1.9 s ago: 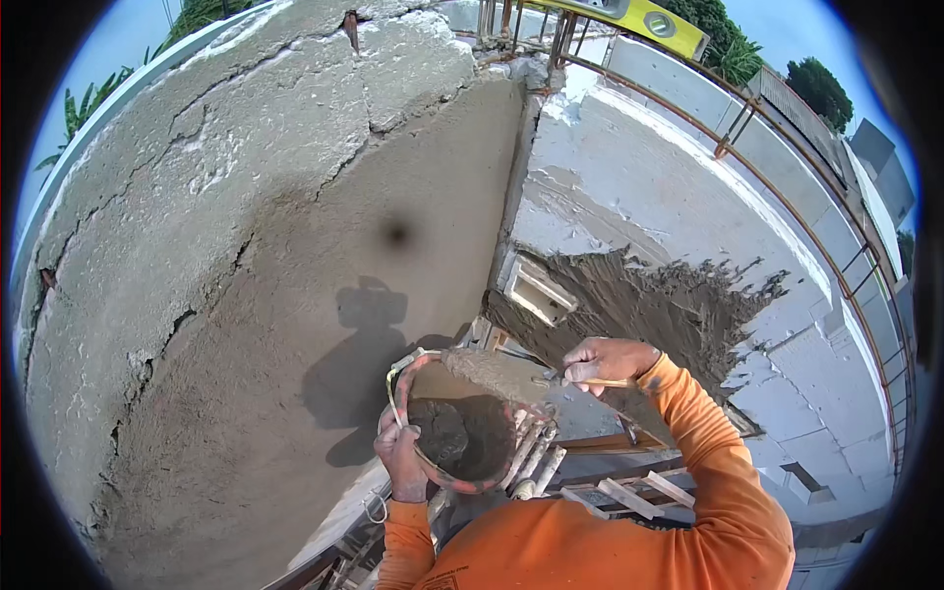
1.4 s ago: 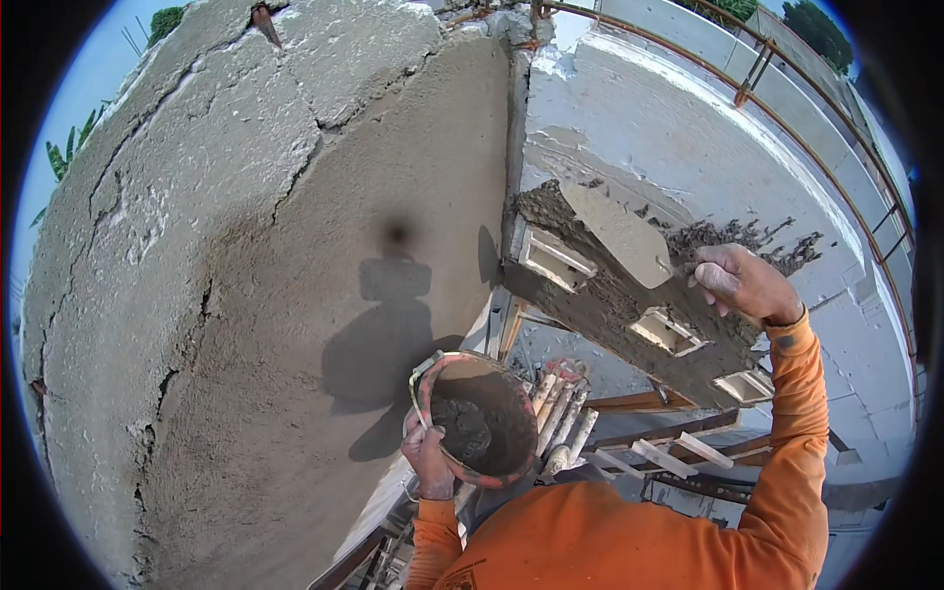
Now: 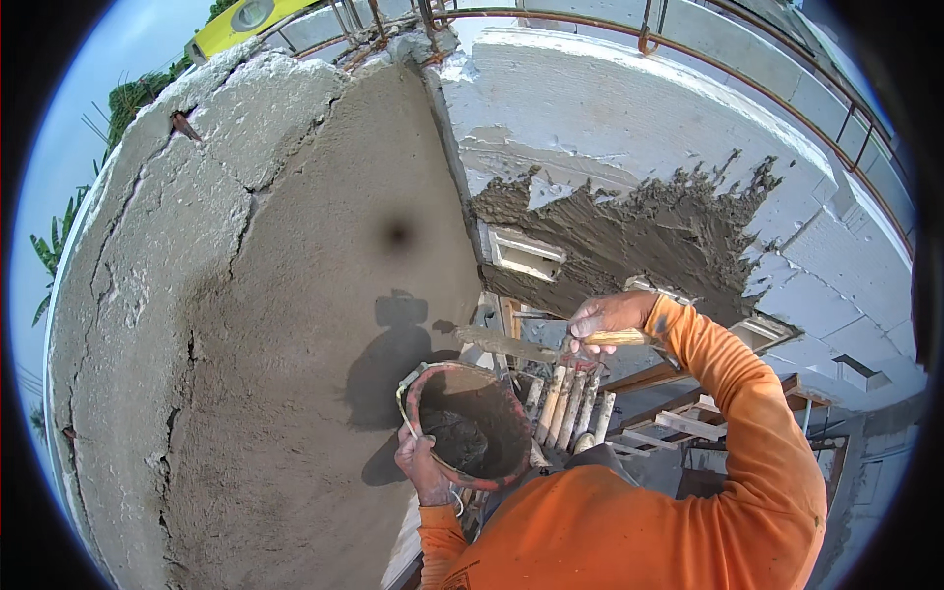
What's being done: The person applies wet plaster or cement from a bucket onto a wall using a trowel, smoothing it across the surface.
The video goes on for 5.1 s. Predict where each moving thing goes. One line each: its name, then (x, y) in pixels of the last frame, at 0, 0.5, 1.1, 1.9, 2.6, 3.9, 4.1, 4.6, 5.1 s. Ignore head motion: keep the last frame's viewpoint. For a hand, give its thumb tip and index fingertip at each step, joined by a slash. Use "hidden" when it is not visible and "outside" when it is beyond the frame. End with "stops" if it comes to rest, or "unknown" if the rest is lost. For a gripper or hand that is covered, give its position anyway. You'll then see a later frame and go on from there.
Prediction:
red mortar bucket: (466, 426) (471, 419) (482, 409) (475, 409) (466, 426) (492, 406) (491, 409) (478, 429) (474, 427)
pointed steel trowel with wooden handle: (524, 348) (550, 228) (504, 376) (493, 414) (530, 308) (562, 264) (548, 311) (531, 286) (492, 271)
left hand: (430, 441)/(430, 436) (428, 442)/(429, 439) (447, 426)/(449, 429) (428, 430)/(429, 436) (424, 449)/(421, 437) (452, 427)/(452, 417) (453, 430)/(453, 423) (441, 448)/(443, 445) (433, 453)/(437, 451)
right hand: (574, 338)/(579, 352) (601, 282)/(614, 281) (531, 403)/(531, 399) (535, 413)/(537, 407) (584, 317)/(593, 327) (610, 289)/(618, 285) (611, 313)/(618, 311) (575, 302)/(586, 300) (527, 287)/(535, 286)

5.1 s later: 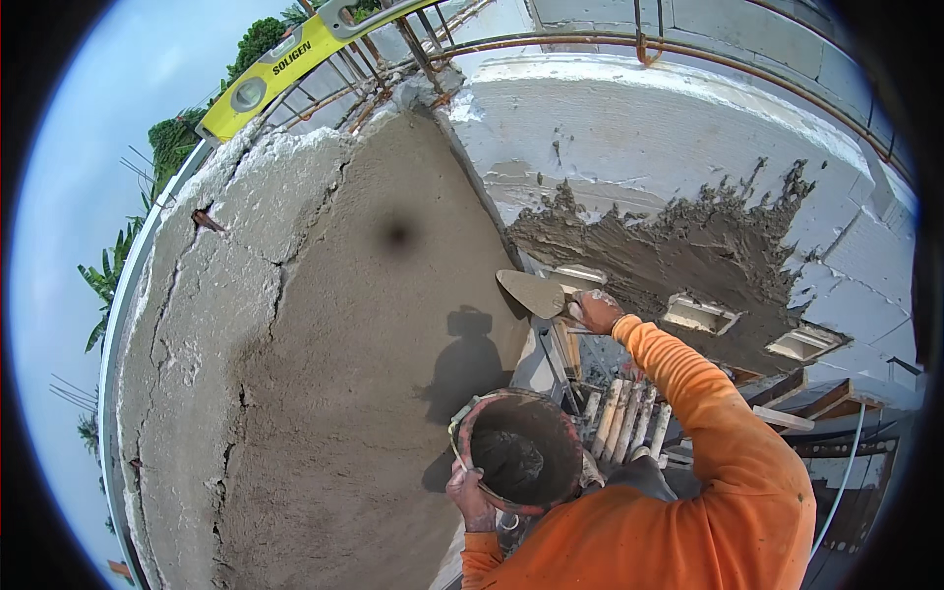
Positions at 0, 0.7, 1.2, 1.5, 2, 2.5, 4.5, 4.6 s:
red mortar bucket: (518, 450) (551, 441) (555, 435) (540, 447) (508, 477) (505, 503) (615, 422) (618, 421)
pointed steel trowel with wooden handle: (537, 295) (616, 304) (580, 348) (608, 251) (566, 300) (570, 262) (619, 412) (619, 409)
left hand: (478, 474)/(481, 473) (510, 461)/(513, 458) (519, 455)/(518, 447) (512, 467)/(512, 467) (481, 514)/(483, 517) (486, 532)/(476, 533) (568, 436)/(568, 444) (579, 433)/(578, 440)
right hand: (572, 309)/(580, 307) (655, 324)/(661, 320) (632, 331)/(645, 347) (677, 275)/(691, 286) (600, 345)/(609, 335) (592, 300)/(600, 292) (685, 416)/(687, 403) (678, 411)/(680, 400)

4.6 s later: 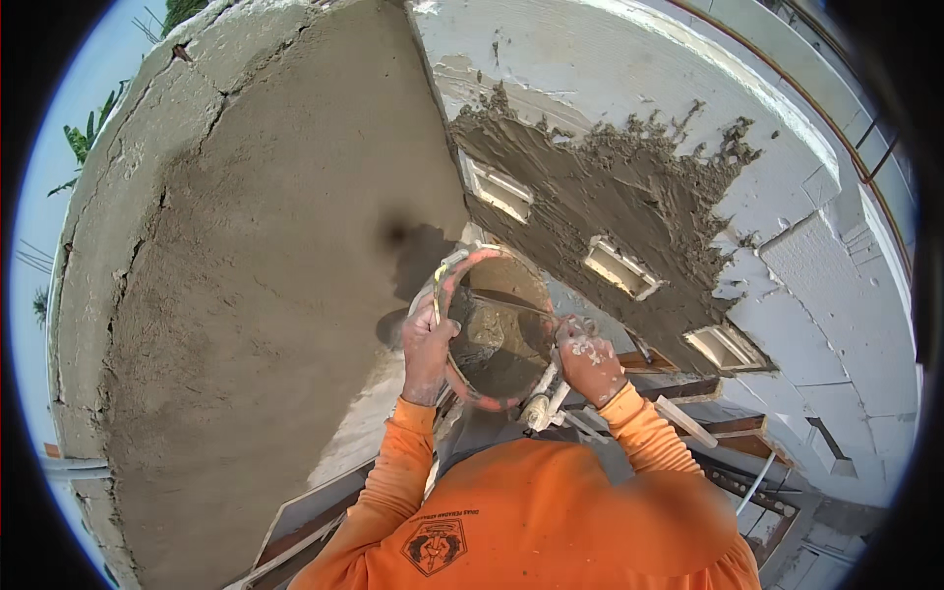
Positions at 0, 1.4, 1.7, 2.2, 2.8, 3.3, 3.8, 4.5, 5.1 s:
red mortar bucket: (493, 327) (418, 335) (407, 320) (424, 305) (427, 316) (409, 314) (412, 315) (416, 307) (416, 305)
pointed steel trowel with wooden handle: (506, 324) (449, 322) (452, 343) (461, 330) (472, 319) (460, 344) (440, 326) (528, 204) (559, 190)
left hand: (450, 325)/(447, 332) (396, 335)/(396, 334) (388, 323)/(378, 330) (404, 311)/(399, 317) (411, 320)/(405, 326) (406, 317)/(400, 319) (373, 315)/(370, 320) (370, 313)/(369, 291) (364, 309)/(365, 298)
right hand: (565, 350)/(571, 340) (482, 356)/(487, 349) (493, 362)/(496, 355) (498, 359)/(504, 354) (500, 338)/(506, 332) (473, 356)/(491, 349) (476, 343)/(489, 335) (600, 227)/(611, 256) (593, 251)/(610, 245)

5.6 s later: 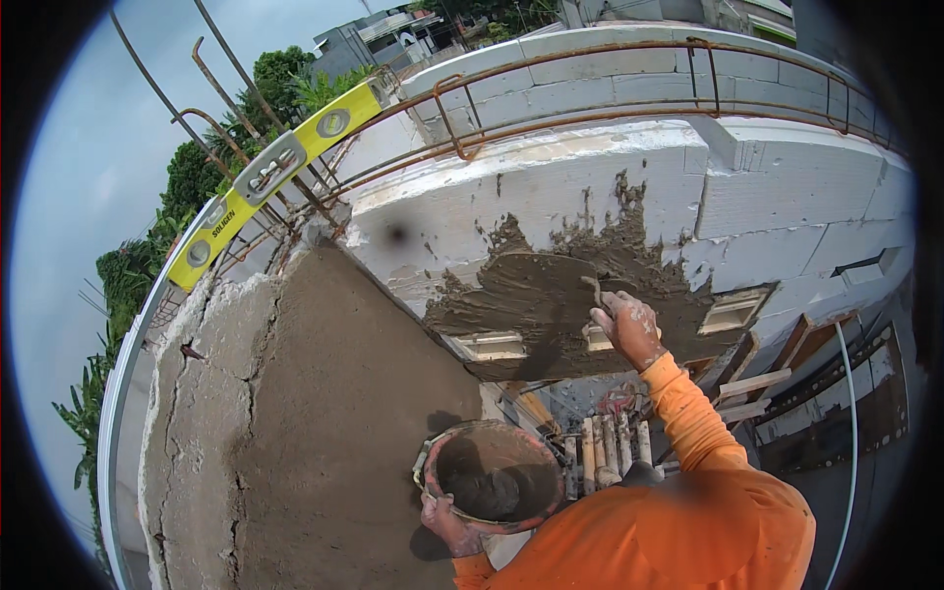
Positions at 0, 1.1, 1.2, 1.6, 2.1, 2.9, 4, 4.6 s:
red mortar bucket: (493, 475) (531, 442) (523, 446) (492, 458) (487, 478) (477, 486) (496, 452) (497, 456)
pointed steel trowel with wooden handle: (553, 274) (554, 461) (551, 470) (517, 456) (473, 273) (468, 303) (518, 434) (522, 474)
left hand: (450, 499)/(442, 493) (495, 451)/(496, 454) (483, 460)/(484, 462) (448, 487)/(434, 469) (456, 509)/(452, 505) (437, 520)/(425, 508) (461, 468)/(462, 473) (460, 481)/(460, 482)
right hand: (598, 314)/(606, 302) (596, 447)/(603, 436) (595, 454)/(609, 447) (565, 435)/(577, 423) (518, 257)/(546, 270) (506, 341)/(513, 330) (541, 432)/(543, 429) (564, 454)/(576, 452)

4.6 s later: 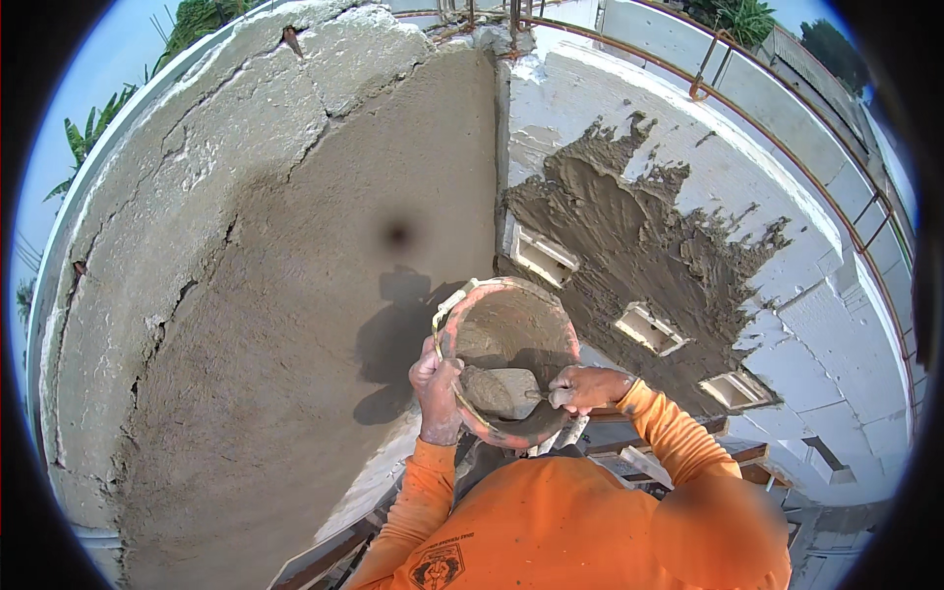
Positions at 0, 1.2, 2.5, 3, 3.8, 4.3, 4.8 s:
red mortar bucket: (509, 361) (455, 383) (466, 382) (459, 384) (469, 388) (460, 394) (454, 405)
pointed steel trowel with wooden handle: (504, 392) (570, 166) (588, 204) (623, 250) (665, 235) (548, 218) (552, 251)
left hand: (456, 364)/(456, 365) (399, 401)/(398, 399) (402, 389)/(402, 388) (397, 389)/(397, 391) (404, 392)/(405, 384) (406, 402)/(409, 400) (415, 419)/(415, 417)
right hand: (556, 399)/(563, 404) (603, 227)/(612, 233) (599, 257)/(607, 262) (623, 304)/(633, 305) (674, 285)/(680, 296) (566, 273)/(576, 275) (572, 291)/(583, 288)

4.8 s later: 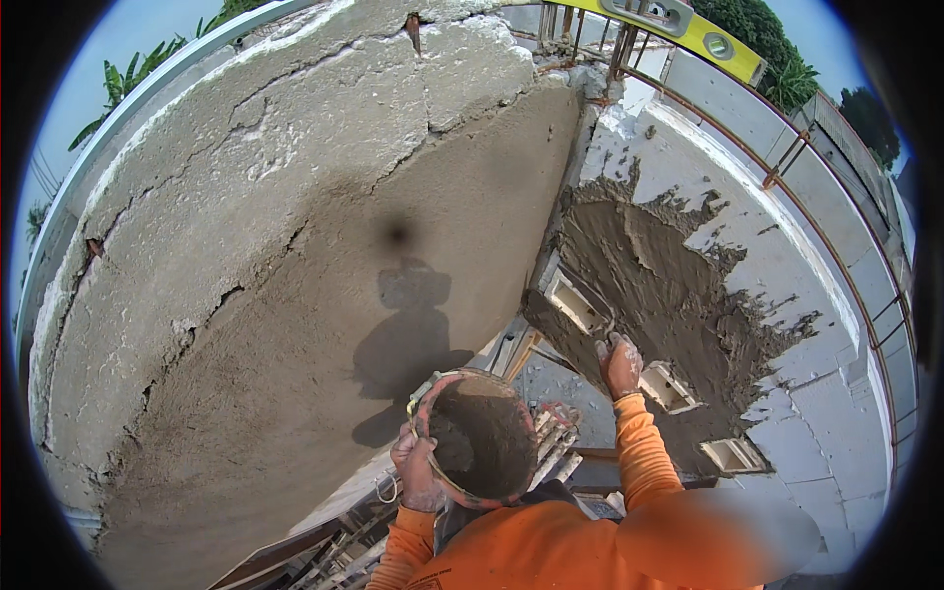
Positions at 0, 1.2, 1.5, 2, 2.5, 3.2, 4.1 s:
red mortar bucket: (474, 438) (487, 423) (486, 422) (486, 424) (494, 418) stops
pointed steel trowel with wooden handle: (590, 299) (712, 283) (657, 303) (710, 300) (664, 304) (651, 304) (655, 273)
left hand: (431, 445)/(432, 444) (437, 415)/(444, 400) (437, 414)/(444, 398) (437, 411)/(444, 394) (442, 403)/(450, 384) stops
right hand: (603, 342)/(614, 341) (704, 336)/(704, 351) (650, 352)/(659, 351) (710, 357)/(716, 355) (657, 363)/(660, 371) (645, 360)/(654, 362) (658, 332)/(668, 330)

